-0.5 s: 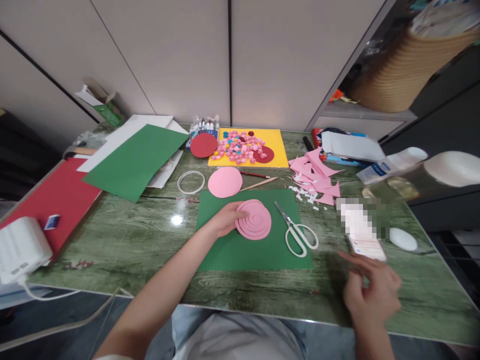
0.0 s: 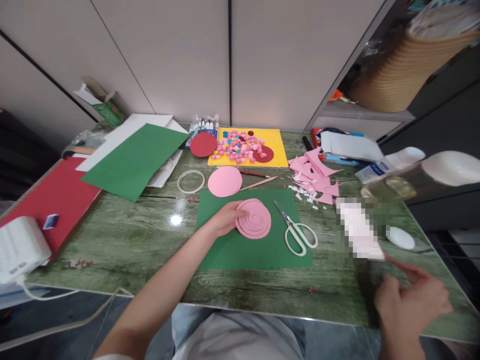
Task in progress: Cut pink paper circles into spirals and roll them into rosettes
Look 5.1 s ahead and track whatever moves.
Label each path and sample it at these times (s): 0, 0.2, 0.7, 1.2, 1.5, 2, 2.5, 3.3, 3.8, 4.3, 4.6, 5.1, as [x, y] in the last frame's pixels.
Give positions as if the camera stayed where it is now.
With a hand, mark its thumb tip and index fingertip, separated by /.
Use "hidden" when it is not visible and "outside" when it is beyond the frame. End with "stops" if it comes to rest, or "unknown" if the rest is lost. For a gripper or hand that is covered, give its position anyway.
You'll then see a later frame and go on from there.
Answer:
pink paper spiral: [253, 219] [253, 219] [253, 219] [253, 219] [252, 219] [250, 220] [264, 224] stops
white-handled scissors: [295, 229] [295, 229] [295, 229] [295, 229] [295, 229] [295, 229] [295, 229] [296, 231] [312, 235] [307, 221] stops
thin white tape roll: [191, 181] [191, 181] [191, 181] [191, 181] [191, 181] [191, 181] [191, 181] [190, 181] [217, 181] [253, 196] [255, 198] [257, 200]
left hand: [254, 215]/[258, 205] [254, 214]/[257, 205] [254, 214]/[257, 205] [254, 215]/[257, 206] [253, 215]/[257, 206] [251, 215]/[256, 205] [255, 214]/[258, 202] [195, 191]/[198, 185] [220, 193]/[222, 187] [258, 213]/[261, 205] [260, 217]/[264, 211] [259, 221]/[264, 217]
right hand: [386, 273]/[390, 258] [387, 277]/[394, 266] [381, 269]/[390, 261] [372, 266]/[380, 247] [316, 240]/[313, 222] [260, 209]/[257, 195] [268, 205]/[266, 194] [291, 227]/[293, 221] [280, 207]/[278, 202] [271, 214]/[265, 202] [274, 211]/[273, 193] [274, 213]/[275, 210]

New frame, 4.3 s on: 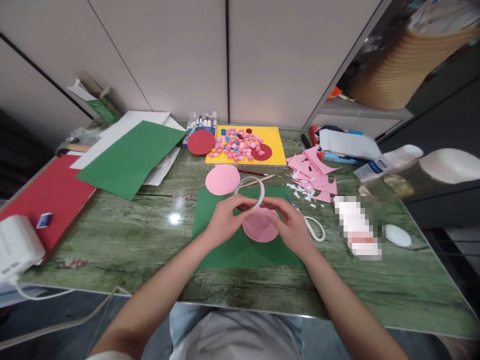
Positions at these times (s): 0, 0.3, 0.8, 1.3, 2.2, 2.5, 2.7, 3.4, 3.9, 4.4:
thin white tape roll: [250, 194] [253, 196] [254, 198] [247, 197] [245, 203] [243, 201] [241, 202] [242, 202] stops
left hand: [255, 211]/[259, 203] [257, 215]/[262, 210] [257, 219]/[262, 215] [256, 217]/[255, 217] [259, 219]/[256, 217] [257, 216]/[253, 217] [257, 215]/[251, 217] [255, 214]/[250, 217] [255, 215]/[249, 215] [253, 219]/[254, 217]
right hand: [268, 212]/[262, 200] [271, 209]/[271, 191] [271, 211]/[272, 208] [270, 213]/[267, 198] [266, 221]/[263, 224] [265, 221]/[260, 205] [264, 220]/[258, 211] [266, 217]/[267, 213] [263, 215]/[259, 214] [263, 217]/[263, 220]

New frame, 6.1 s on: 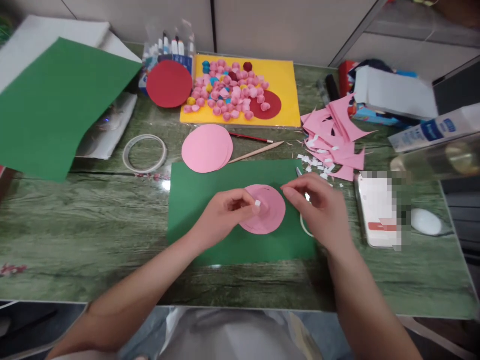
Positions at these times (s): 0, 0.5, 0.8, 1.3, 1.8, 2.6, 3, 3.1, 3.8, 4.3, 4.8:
small white tape piece: [257, 204] [264, 210] [282, 194] [264, 205] [261, 205] [261, 205] [261, 205] [262, 206] [262, 208] stops
left hand: [261, 208]/[256, 213] [261, 214]/[262, 216] [252, 208]/[258, 206] [245, 222]/[255, 217] [245, 223]/[255, 216] [245, 221]/[257, 211] [242, 223]/[257, 212] [242, 223]/[257, 212] [244, 226]/[257, 214] [245, 227]/[256, 216] [243, 203]/[243, 196]
right hand: [283, 193]/[278, 192] [269, 208]/[269, 212] [285, 194]/[284, 200] [268, 204]/[265, 209] [266, 204]/[263, 208] [268, 204]/[266, 208] [267, 204]/[268, 207] [266, 204]/[270, 206] [267, 204]/[274, 199] [268, 204]/[275, 202] [269, 201]/[272, 199]

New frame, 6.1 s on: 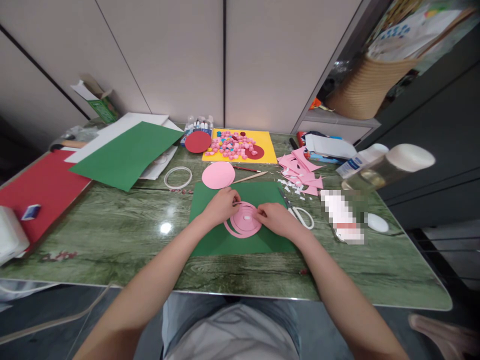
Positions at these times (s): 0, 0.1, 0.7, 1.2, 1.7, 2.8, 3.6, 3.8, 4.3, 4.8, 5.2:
white-handled scissors: [296, 211] [296, 211] [296, 211] [296, 211] [296, 211] [296, 211] [296, 211] [294, 214] [280, 204] [277, 207] [281, 208]
left hand: [236, 205]/[239, 203] [236, 204]/[240, 203] [237, 207]/[242, 202] [238, 206]/[241, 207] [238, 207]/[241, 206] [251, 194]/[250, 193] [248, 190]/[244, 195] [247, 189]/[242, 195] [240, 185]/[234, 190] [233, 180]/[227, 185] [233, 181]/[227, 186]
right hand: [254, 214]/[261, 221] [254, 213]/[262, 221] [255, 215]/[256, 216] [255, 214]/[257, 216] [249, 209]/[251, 209] [268, 195]/[268, 190] [282, 201]/[290, 200] [290, 218]/[301, 217] [277, 207]/[278, 203] [269, 214]/[274, 208] [273, 215]/[279, 209]

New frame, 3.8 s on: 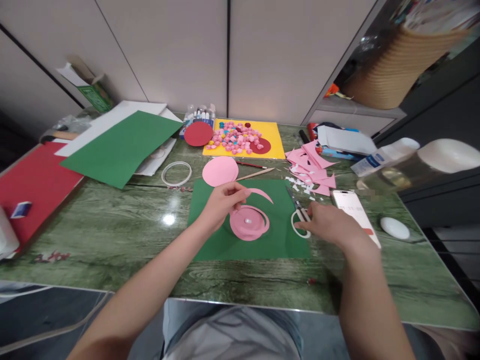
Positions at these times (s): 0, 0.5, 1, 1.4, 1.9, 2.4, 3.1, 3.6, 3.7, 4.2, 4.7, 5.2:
white-handled scissors: [301, 216] [282, 204] [270, 206] [274, 207] [275, 208] stops
left hand: [252, 191]/[247, 197] [244, 186]/[237, 192] [236, 181]/[229, 186] [237, 182]/[230, 187] [239, 184]/[232, 189] stops
right hand: [298, 221]/[311, 220] [286, 212]/[287, 207] [277, 221]/[282, 213] [282, 222]/[289, 215] [284, 222]/[292, 217] stops

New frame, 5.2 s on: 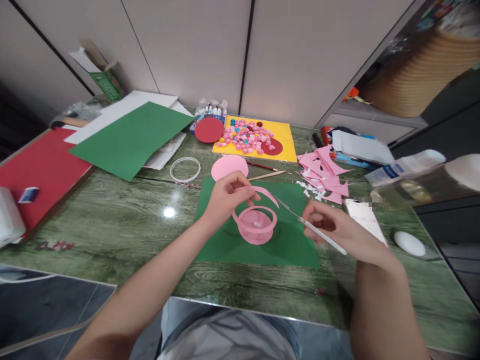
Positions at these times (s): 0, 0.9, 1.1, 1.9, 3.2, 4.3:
left hand: [256, 189]/[250, 193] [258, 191]/[253, 196] [258, 191]/[254, 196] [260, 196]/[256, 199] [263, 202]/[260, 206] [260, 204]/[260, 208]

